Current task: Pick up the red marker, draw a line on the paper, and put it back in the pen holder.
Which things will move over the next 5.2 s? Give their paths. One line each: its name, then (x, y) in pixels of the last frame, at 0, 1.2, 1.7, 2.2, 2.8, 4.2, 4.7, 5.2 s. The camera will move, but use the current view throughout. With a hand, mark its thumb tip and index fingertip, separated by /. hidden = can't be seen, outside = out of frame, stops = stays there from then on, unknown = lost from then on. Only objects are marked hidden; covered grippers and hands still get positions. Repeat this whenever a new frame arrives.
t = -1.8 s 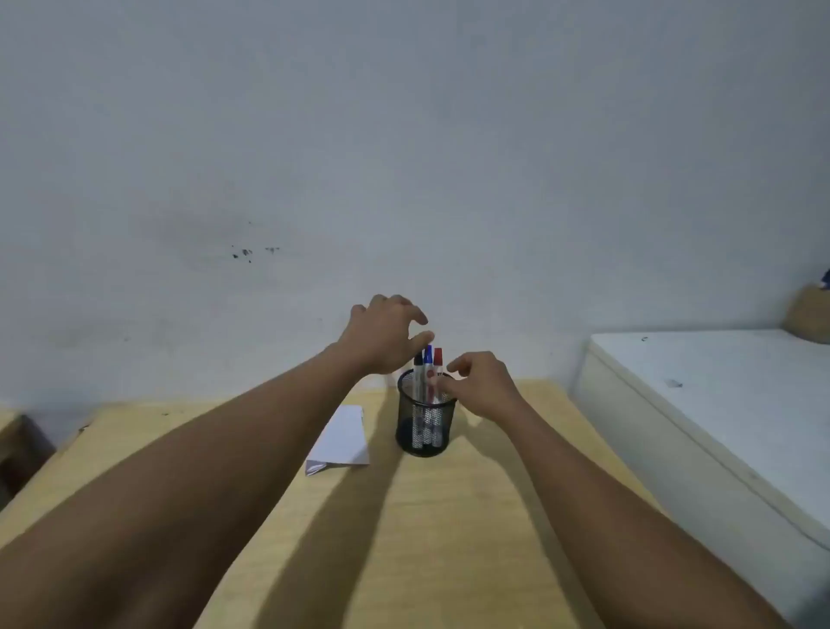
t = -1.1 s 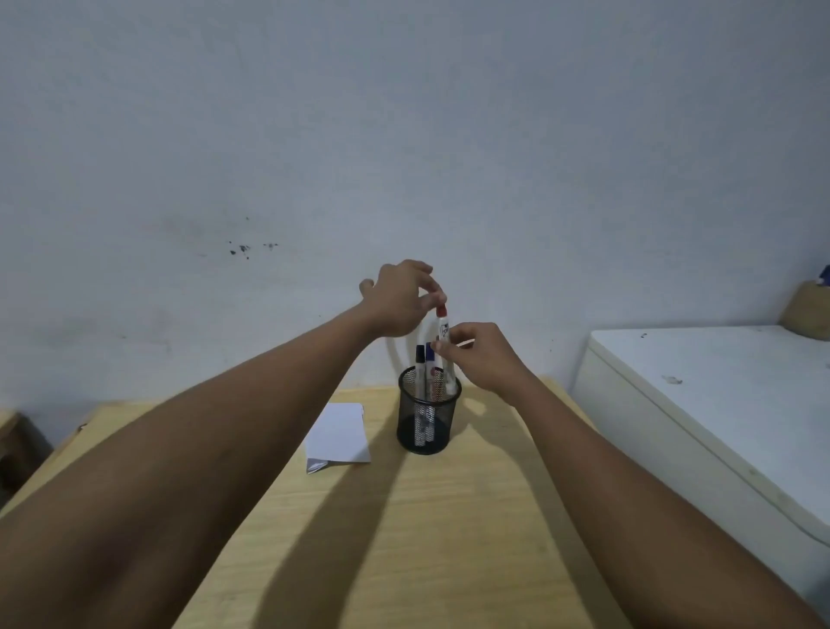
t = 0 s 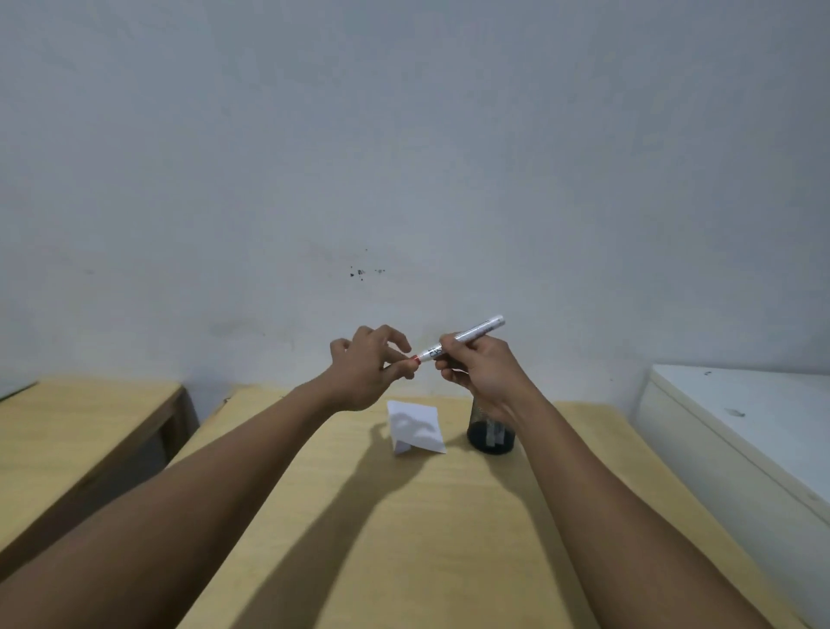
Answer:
red marker: (456, 341) (408, 388) (414, 380) (407, 383) (404, 385) (407, 384) (442, 343) (525, 297)
left hand: (413, 357)/(410, 363) (384, 429)/(388, 435) (380, 437)/(385, 435) (381, 438)/(386, 437) (380, 439)/(384, 435) (380, 440)/(382, 433) (389, 401)/(391, 398) (465, 322)/(472, 307)
right hand: (444, 338)/(438, 345) (391, 381)/(386, 385) (391, 379)/(391, 392) (383, 386)/(385, 401) (382, 388)/(384, 403) (382, 387)/(384, 402) (416, 341)/(413, 354) (486, 287)/(476, 313)

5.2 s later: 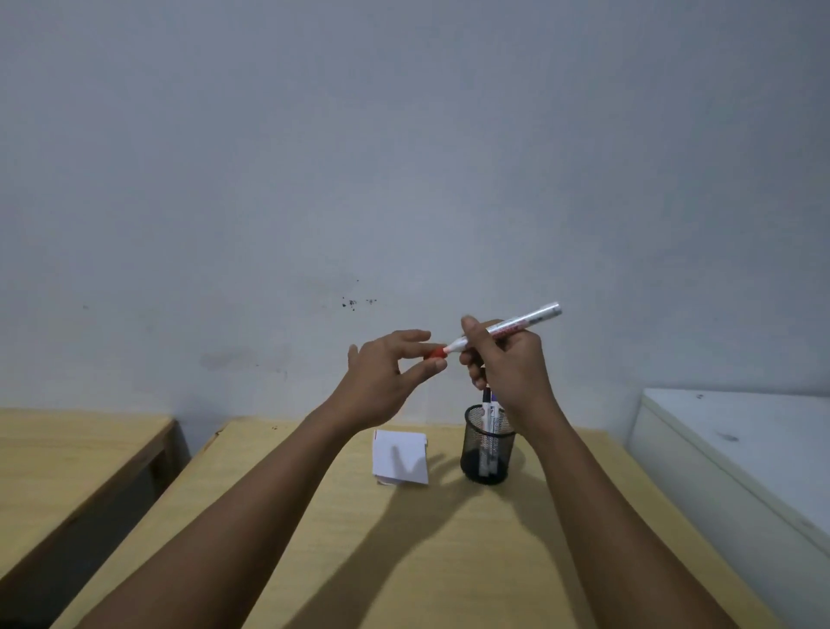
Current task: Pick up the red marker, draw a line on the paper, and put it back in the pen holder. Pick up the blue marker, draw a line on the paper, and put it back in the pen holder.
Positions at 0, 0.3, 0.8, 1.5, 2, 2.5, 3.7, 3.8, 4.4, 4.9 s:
red marker: (503, 328) (530, 323) (497, 354) (504, 404) (503, 426) (492, 431) stops
blue marker: (494, 437) (494, 437) (494, 437) (494, 437) (494, 422) (493, 330) (454, 343) (439, 365) (408, 420) (409, 422)
left hand: (447, 354)/(454, 339) (477, 353)/(474, 350) (498, 330)/(486, 335) (495, 378)/(488, 379) (503, 377)/(497, 385) (476, 281)/(478, 287) (382, 395)/(381, 397) (380, 420)/(377, 420) (371, 470)/(374, 478) (370, 471)/(375, 474)
right hand: (467, 318)/(459, 344) (489, 312)/(482, 343) (497, 354)/(498, 346) (501, 396)/(506, 361) (501, 394)/(503, 374) (495, 339)/(499, 336) (432, 335)/(431, 349) (413, 365)/(418, 370) (385, 416)/(383, 422) (384, 416)/(384, 432)

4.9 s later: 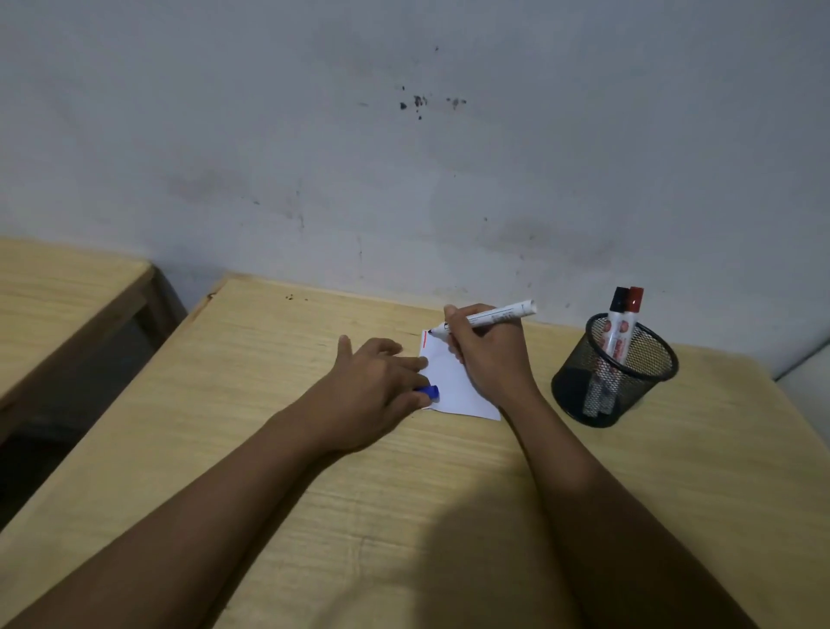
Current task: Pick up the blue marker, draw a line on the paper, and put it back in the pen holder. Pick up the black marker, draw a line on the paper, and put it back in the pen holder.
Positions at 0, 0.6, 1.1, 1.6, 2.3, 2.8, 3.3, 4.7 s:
blue marker: (484, 319) (481, 318) (480, 323) (508, 309) outside outside (829, 282) (622, 354)
black marker: (604, 351) (604, 351) (604, 351) (604, 351) (604, 351) (604, 351) (604, 351) (660, 294)
left hand: (428, 392)/(432, 392) (428, 393)/(433, 392) (428, 392)/(432, 392) (429, 389)/(431, 386) (721, 264)/(697, 237) outside outside (674, 221)/(670, 205)
right hand: (450, 309)/(447, 330) (448, 307)/(446, 327) (444, 317)/(446, 338) (468, 298)/(464, 307) outside/(780, 239) outside (799, 271)/(817, 247) (733, 247)/(741, 224)

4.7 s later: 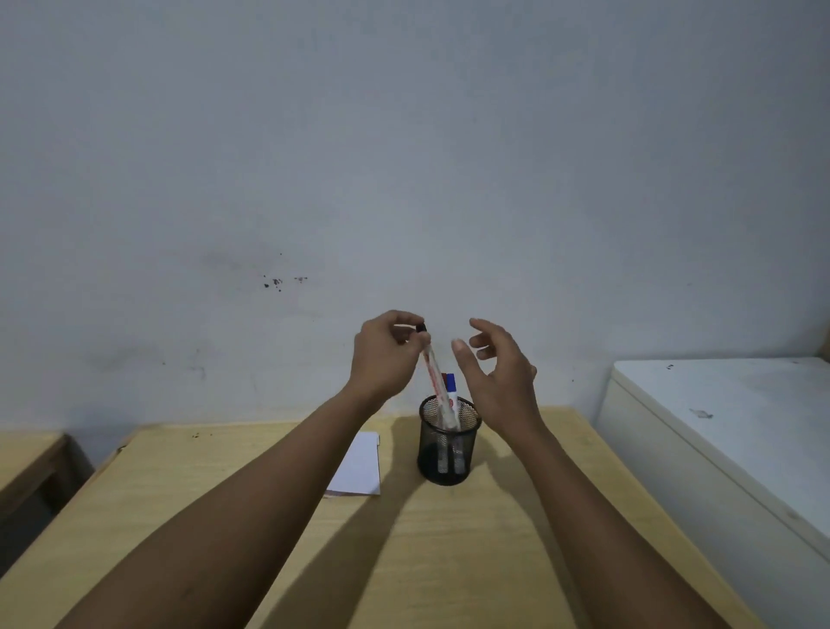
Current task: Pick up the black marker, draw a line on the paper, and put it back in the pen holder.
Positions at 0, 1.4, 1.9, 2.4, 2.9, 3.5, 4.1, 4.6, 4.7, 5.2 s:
black marker: (436, 375) (405, 300) (377, 381) (359, 412) (365, 411) (361, 411) (359, 415) (369, 408) (372, 403) (420, 337)
left hand: (426, 332)/(424, 323) (338, 339)/(349, 370) (315, 445)/(317, 445) (311, 478)/(319, 478) (311, 479)/(320, 479) (315, 483)/(320, 477) (315, 482)/(322, 476) (315, 481)/(321, 474) (314, 480)/(322, 474) (328, 392)/(333, 384)
right hand: (454, 341)/(467, 326) (368, 300)/(361, 330) (338, 387)/(346, 392) (326, 413)/(333, 428) (333, 412)/(335, 429) (331, 413)/(332, 432) (328, 420)/(333, 439) (338, 411)/(338, 424) (341, 404)/(339, 417) (380, 331)/(373, 352)

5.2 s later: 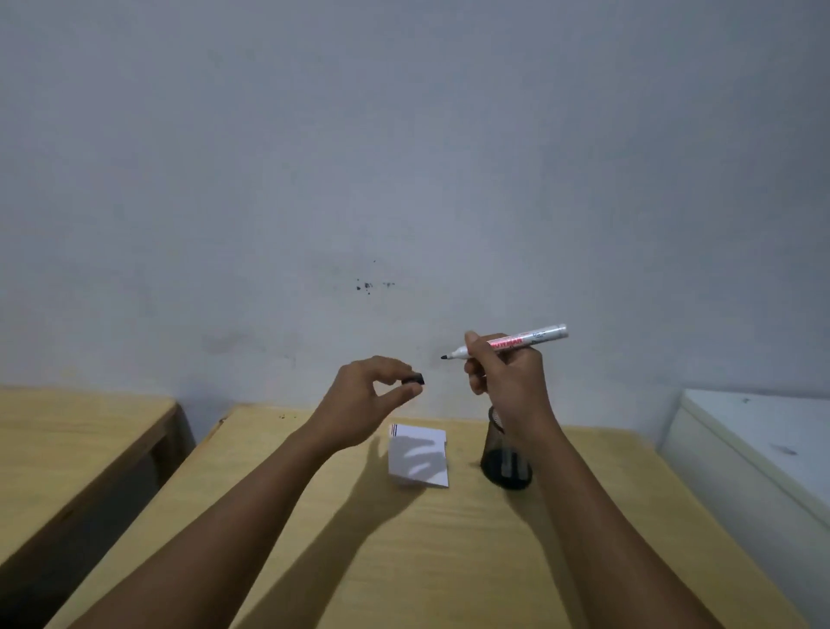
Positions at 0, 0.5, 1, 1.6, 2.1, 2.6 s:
black marker: (506, 342) (604, 293) (588, 316) (545, 374) (534, 401) (525, 426)
left hand: (420, 384)/(422, 378) (510, 326)/(514, 316) (565, 308)/(547, 297) (560, 329)/(549, 328) (515, 465)/(497, 389) (520, 462)/(502, 389)
right hand: (469, 335)/(461, 353) (542, 283)/(528, 310) (581, 291)/(589, 313) (534, 364)/(541, 354) (530, 388)/(533, 350) (530, 392)/(528, 376)

